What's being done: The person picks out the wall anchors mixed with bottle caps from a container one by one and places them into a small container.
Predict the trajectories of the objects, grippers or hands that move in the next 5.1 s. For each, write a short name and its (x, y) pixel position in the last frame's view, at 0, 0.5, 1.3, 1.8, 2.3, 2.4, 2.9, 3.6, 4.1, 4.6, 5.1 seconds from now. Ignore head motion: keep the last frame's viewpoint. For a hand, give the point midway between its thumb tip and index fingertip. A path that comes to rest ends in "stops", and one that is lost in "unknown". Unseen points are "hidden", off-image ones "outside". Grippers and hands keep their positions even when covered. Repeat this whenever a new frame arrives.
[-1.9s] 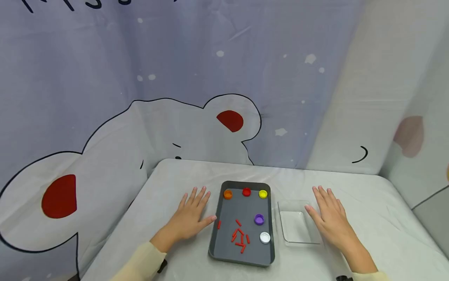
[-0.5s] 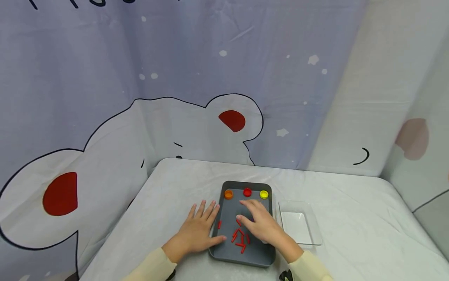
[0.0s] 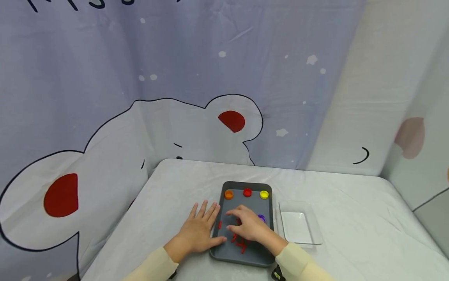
red wall anchor: (220, 225) (220, 225) (221, 223) (224, 216) (241, 206) (249, 204) (279, 204) (298, 209) (292, 222) stops
right hand: (224, 219) (220, 223) (220, 223) (222, 218) (240, 207) (246, 206) (275, 205) (296, 209) (292, 207) (269, 214) (246, 226)

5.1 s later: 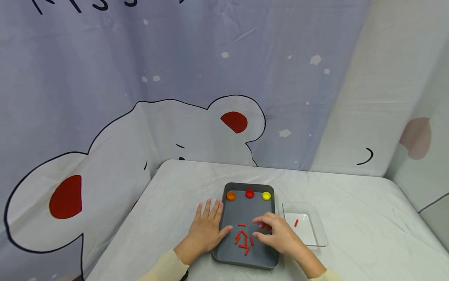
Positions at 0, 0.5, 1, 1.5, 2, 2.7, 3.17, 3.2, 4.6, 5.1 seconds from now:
red wall anchor: (251, 241) (251, 241) (251, 241) (251, 239) (251, 236) (264, 221) (291, 212) (292, 212) hidden (294, 217)
right hand: (250, 228) (245, 237) (246, 240) (247, 240) (248, 236) (261, 222) (286, 213) (287, 213) (271, 207) (250, 218)

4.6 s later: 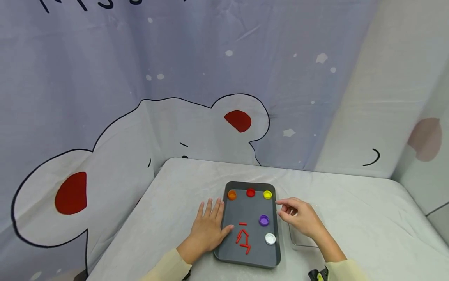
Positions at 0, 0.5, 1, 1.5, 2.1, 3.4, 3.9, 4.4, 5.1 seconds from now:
red wall anchor: (246, 233) (246, 233) (246, 233) (246, 233) (246, 232) (276, 216) (299, 212) (311, 215) (300, 227)
right hand: (273, 207) (252, 218) (242, 227) (243, 231) (242, 231) (273, 215) (295, 213) (307, 214) (288, 210)

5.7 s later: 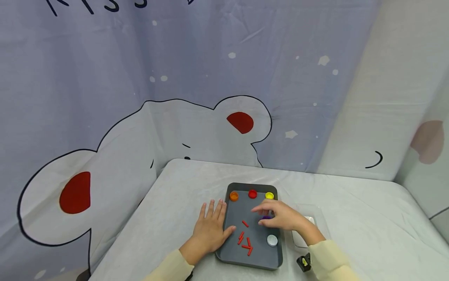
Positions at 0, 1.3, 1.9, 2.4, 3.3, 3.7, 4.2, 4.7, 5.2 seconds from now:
red wall anchor: (246, 224) (246, 224) (246, 222) (247, 218) (289, 212) (305, 212) (318, 215) (317, 217) (305, 219)
right hand: (253, 216) (242, 223) (243, 223) (245, 217) (286, 213) (302, 213) (314, 215) (315, 215) (299, 211)

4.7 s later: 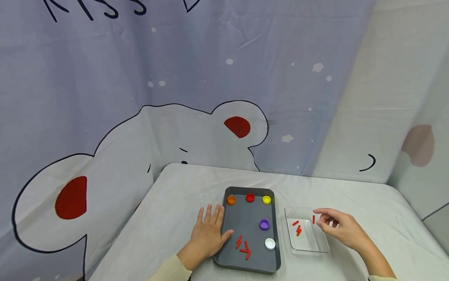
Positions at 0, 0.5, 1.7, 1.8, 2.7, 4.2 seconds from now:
red wall anchor: (314, 219) (302, 221) stops
right hand: (312, 217) (296, 214) (249, 229) (247, 231) (244, 242) (243, 243)

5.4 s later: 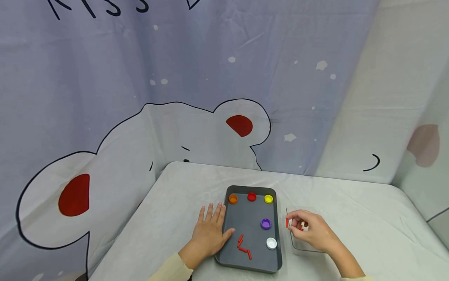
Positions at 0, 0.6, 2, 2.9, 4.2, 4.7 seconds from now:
red wall anchor: (288, 223) (304, 223) (311, 235) stops
red wall anchor: (250, 254) (250, 254) (250, 254) (250, 254) (251, 252) (250, 245)
right hand: (284, 223) (301, 223) (260, 231) (245, 249) (248, 251) (249, 244)

